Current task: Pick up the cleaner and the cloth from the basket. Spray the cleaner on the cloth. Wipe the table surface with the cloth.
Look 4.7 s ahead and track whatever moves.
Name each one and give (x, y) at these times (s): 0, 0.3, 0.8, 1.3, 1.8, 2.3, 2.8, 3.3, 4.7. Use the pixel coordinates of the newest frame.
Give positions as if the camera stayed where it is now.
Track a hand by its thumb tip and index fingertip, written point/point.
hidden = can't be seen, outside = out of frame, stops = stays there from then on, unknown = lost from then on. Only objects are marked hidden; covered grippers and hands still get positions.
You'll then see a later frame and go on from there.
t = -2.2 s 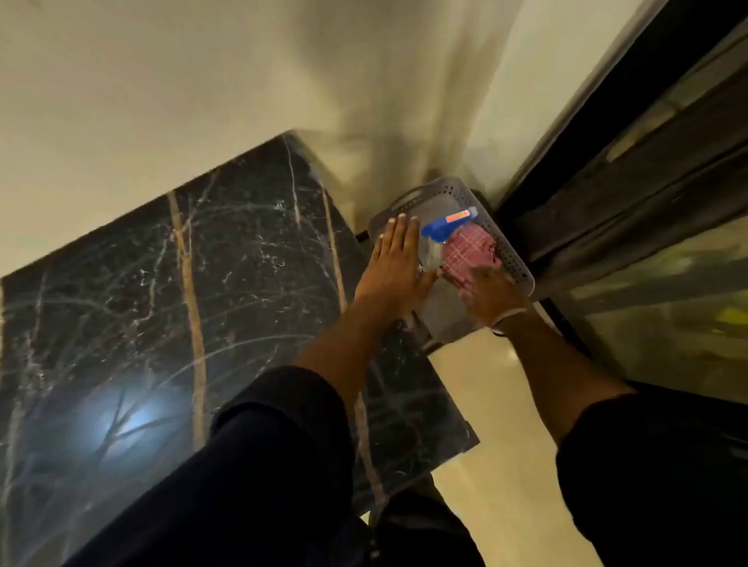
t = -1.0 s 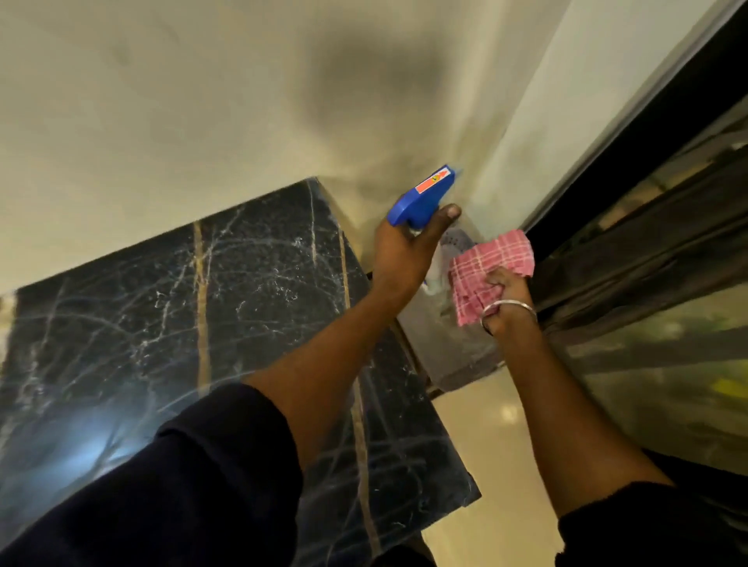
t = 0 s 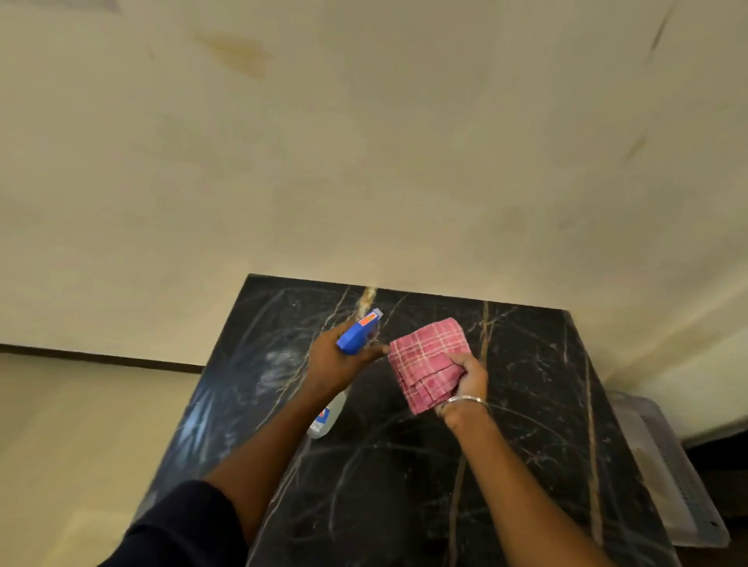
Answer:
spray cleaner bottle with blue nozzle: (355, 337) (325, 345) (307, 342) (257, 322) (215, 279) (186, 271) (187, 278) (190, 287) (189, 311)
pink checked cloth: (429, 364) (396, 352) (375, 346) (324, 331) (299, 296) (252, 291) (317, 295) (262, 300) (250, 327)
left hand: (387, 349)/(370, 344) (357, 350)/(337, 350) (331, 346)/(321, 344) (279, 328)/(272, 324) (232, 281)/(225, 284) (204, 271)/(193, 276) (204, 278)/(198, 282) (208, 289)/(198, 292) (206, 315)/(196, 316)
right hand: (442, 355)/(437, 351) (413, 353)/(402, 341) (394, 347)/(381, 331) (338, 330)/(333, 319) (280, 301)/(310, 281) (224, 294)/(252, 280) (303, 297)/(322, 287) (251, 307)/(261, 291) (229, 332)/(250, 320)

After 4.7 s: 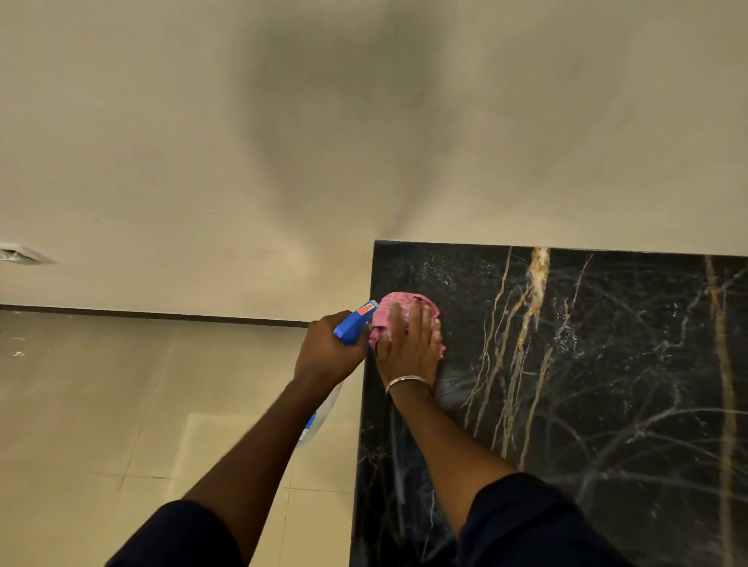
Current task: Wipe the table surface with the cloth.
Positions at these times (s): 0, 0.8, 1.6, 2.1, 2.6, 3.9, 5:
spray cleaner bottle with blue nozzle: (352, 326) (357, 347) (348, 376) (359, 392) (354, 418) (330, 442) (330, 480)
pink checked cloth: (406, 321) (410, 345) (406, 364) (476, 375) (428, 391) (398, 420) (411, 458)
left hand: (372, 329)/(362, 332) (380, 349)/(367, 353) (366, 380)/(359, 385) (378, 396)/(372, 399) (376, 419)/(369, 426) (347, 448)/(339, 445) (347, 488)/(339, 486)
right hand: (384, 333)/(399, 310) (388, 357)/(403, 330) (381, 381)/(399, 351) (451, 387)/(474, 359) (412, 408)/(420, 370) (368, 434)/(392, 401) (395, 480)/(404, 436)

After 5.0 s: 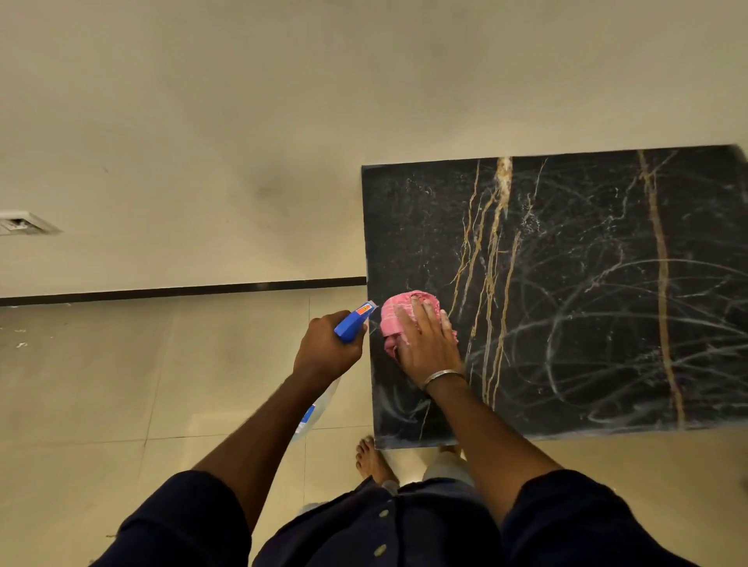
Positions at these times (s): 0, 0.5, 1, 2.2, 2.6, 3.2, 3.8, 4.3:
spray cleaner bottle with blue nozzle: (351, 325) (361, 335) (356, 343) (349, 371) (376, 365) (427, 367) (471, 383) (455, 372)
pink checked cloth: (414, 321) (420, 327) (473, 343) (397, 395) (518, 391) (503, 386) (534, 405) (527, 380)
left hand: (365, 330)/(359, 329) (377, 339)/(371, 337) (372, 346)/(365, 345) (364, 375)/(358, 380) (391, 371)/(384, 372) (442, 377)/(438, 382) (483, 396)/(476, 394) (467, 384)/(453, 377)
right hand: (402, 337)/(406, 308) (395, 342)/(413, 313) (455, 354)/(469, 328) (374, 424)/(387, 382) (497, 402)/(515, 374) (512, 373)/(500, 358) (566, 400)/(547, 379) (523, 391)/(521, 362)

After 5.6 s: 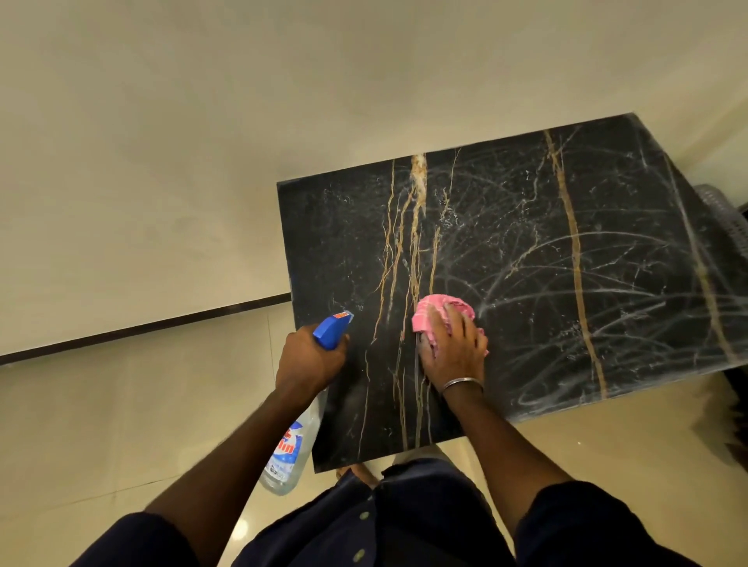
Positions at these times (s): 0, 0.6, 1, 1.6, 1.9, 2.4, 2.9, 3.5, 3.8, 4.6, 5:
spray cleaner bottle with blue nozzle: (331, 332) (337, 314) (336, 299) (329, 278) (323, 274) (328, 258) (327, 247) (325, 232) (319, 227) (306, 209) (310, 205)
pink checked cloth: (445, 321) (386, 311) (431, 285) (450, 266) (381, 270) (435, 250) (422, 231) (369, 229) (417, 202) (431, 172) (382, 183)
left hand: (344, 337)/(332, 336) (353, 319)/(339, 319) (350, 308)/(339, 306) (342, 283)/(332, 283) (337, 279)/(324, 279) (341, 262)/(332, 262) (339, 257)/(331, 253) (337, 241)/(329, 239) (329, 237)/(319, 234) (318, 217)/(307, 216) (320, 214)/(309, 213)
right hand: (427, 342)/(437, 313) (373, 336)/(376, 308) (407, 295)/(415, 271) (431, 277)/(440, 257) (366, 285)/(368, 262) (412, 259)/(424, 238) (411, 244)/(412, 224) (366, 249)/(359, 225) (400, 214)/(406, 193) (411, 179)/(422, 160) (376, 195)/(371, 173)

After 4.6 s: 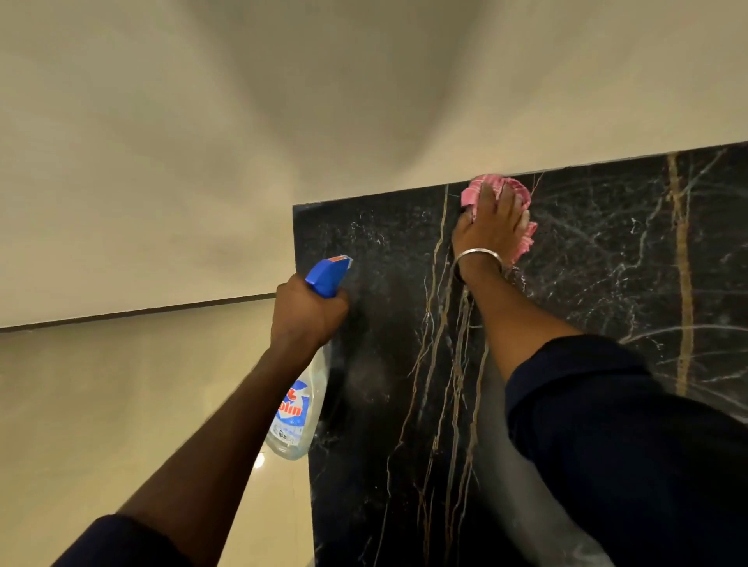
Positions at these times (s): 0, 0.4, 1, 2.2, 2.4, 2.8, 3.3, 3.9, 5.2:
spray cleaner bottle with blue nozzle: (326, 278) (331, 277) (409, 338) (448, 305) (446, 285) (441, 284) (446, 297) (457, 302) (477, 356)
pink checked cloth: (498, 210) (429, 225) (509, 341) (470, 252) (510, 217) (485, 204) (568, 226) (563, 252) (489, 317)
left hand: (341, 292)/(327, 286) (344, 292)/(329, 287) (423, 357)/(409, 354) (463, 316)/(453, 320) (458, 298)/(455, 301) (454, 296)/(451, 300) (461, 311)/(451, 312) (471, 319)/(454, 315) (488, 364)/(487, 374)
right hand: (469, 218)/(488, 190) (419, 240)/(416, 207) (525, 316)/(497, 316) (448, 272)/(442, 237) (500, 238)/(500, 206) (466, 224)/(470, 191) (549, 242)/(559, 211) (551, 272)/(553, 240) (479, 348)/(476, 311)

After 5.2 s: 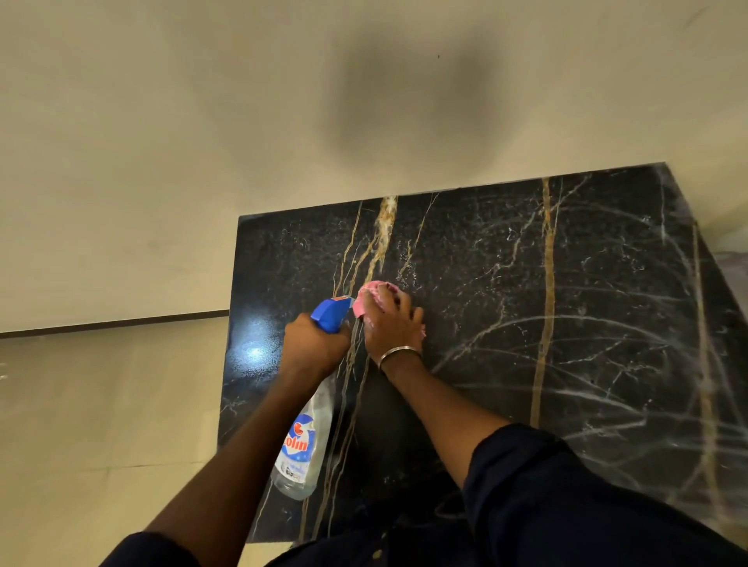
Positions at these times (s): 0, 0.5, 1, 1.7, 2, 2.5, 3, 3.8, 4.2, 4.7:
spray cleaner bottle with blue nozzle: (330, 316) (336, 320) (335, 325) (337, 336) (341, 336) (346, 356) (340, 373) (342, 404) (334, 419) (340, 436)
pink checked cloth: (381, 304) (467, 295) (419, 313) (388, 338) (473, 330) (411, 359) (396, 368) (406, 396) (462, 412) (389, 442)
left hand: (343, 325)/(332, 328) (346, 335)/(337, 334) (345, 341)/(333, 338) (347, 353)/(335, 347) (349, 354)/(337, 346) (355, 375)/(342, 364) (349, 392)/(336, 381) (347, 423)/(336, 413) (340, 441)/(328, 426) (348, 455)/(335, 441)
right hand: (370, 330)/(371, 299) (449, 312)/(460, 285) (413, 338)/(411, 309) (384, 367)/(382, 334) (459, 353)/(468, 323) (406, 393)/(406, 360) (383, 390)/(388, 357) (391, 424)/(398, 390) (448, 435)/(454, 400) (371, 479)/(376, 442)

